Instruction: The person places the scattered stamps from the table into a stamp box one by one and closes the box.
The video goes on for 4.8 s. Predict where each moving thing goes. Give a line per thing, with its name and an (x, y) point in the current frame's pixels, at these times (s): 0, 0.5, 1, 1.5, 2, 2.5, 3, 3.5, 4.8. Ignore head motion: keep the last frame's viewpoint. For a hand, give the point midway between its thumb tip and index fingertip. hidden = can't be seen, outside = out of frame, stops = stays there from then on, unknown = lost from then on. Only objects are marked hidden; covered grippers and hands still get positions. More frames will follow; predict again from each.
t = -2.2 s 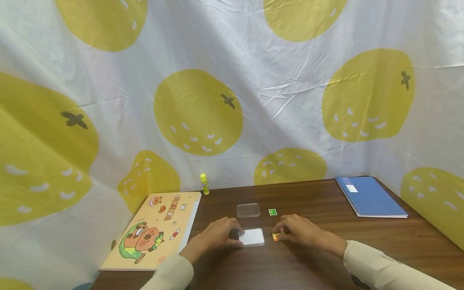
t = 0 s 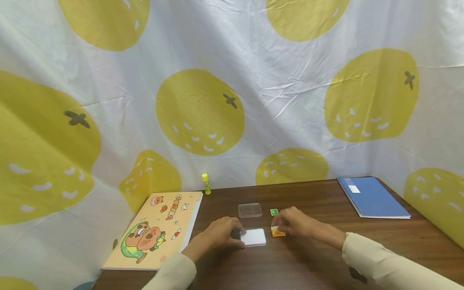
orange and yellow stamp: (278, 231) (272, 231) (264, 231) (256, 233) (251, 237) stops
right hand: (275, 223) (269, 222) (261, 222) (255, 224) (251, 227) (248, 228) (249, 229) (249, 228) (267, 216)

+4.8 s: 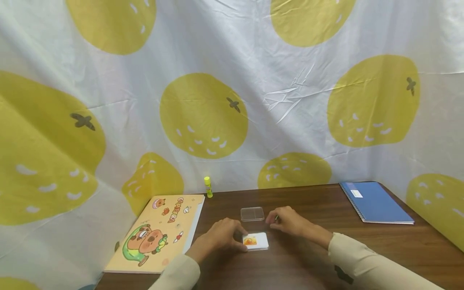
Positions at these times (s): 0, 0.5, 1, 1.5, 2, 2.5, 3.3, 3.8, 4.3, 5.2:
small green stamp: hidden hidden (276, 217) (277, 216) (277, 216) (277, 219) (279, 232) stops
right hand: (269, 220) (272, 216) (274, 212) (275, 208) (276, 208) (276, 215) (277, 228) stops

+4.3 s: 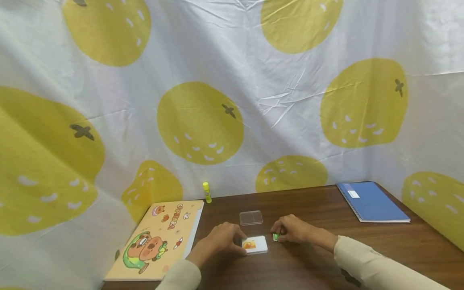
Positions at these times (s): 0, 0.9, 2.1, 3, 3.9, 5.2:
small green stamp: (276, 237) (276, 236) (263, 240) (261, 242) stops
right hand: (274, 231) (274, 228) (261, 232) stops

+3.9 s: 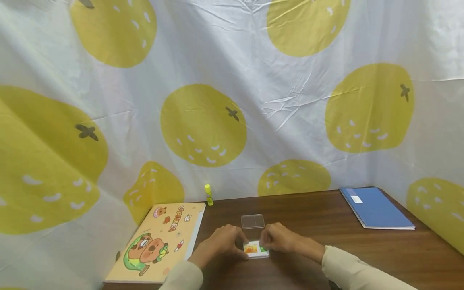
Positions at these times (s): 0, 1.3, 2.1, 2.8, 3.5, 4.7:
left hand: (250, 244) (249, 244) (242, 226) (246, 218) (247, 218) (248, 226)
right hand: (263, 239) (264, 240) (268, 223) (261, 215) (261, 217) (262, 226)

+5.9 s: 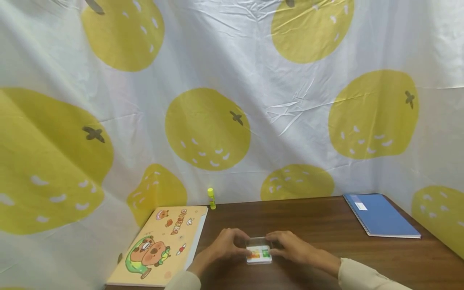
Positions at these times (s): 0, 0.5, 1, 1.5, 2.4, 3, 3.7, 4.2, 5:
left hand: (252, 240) (252, 244) (252, 246) (252, 248) stops
right hand: (267, 240) (268, 243) (268, 245) (267, 247) stops

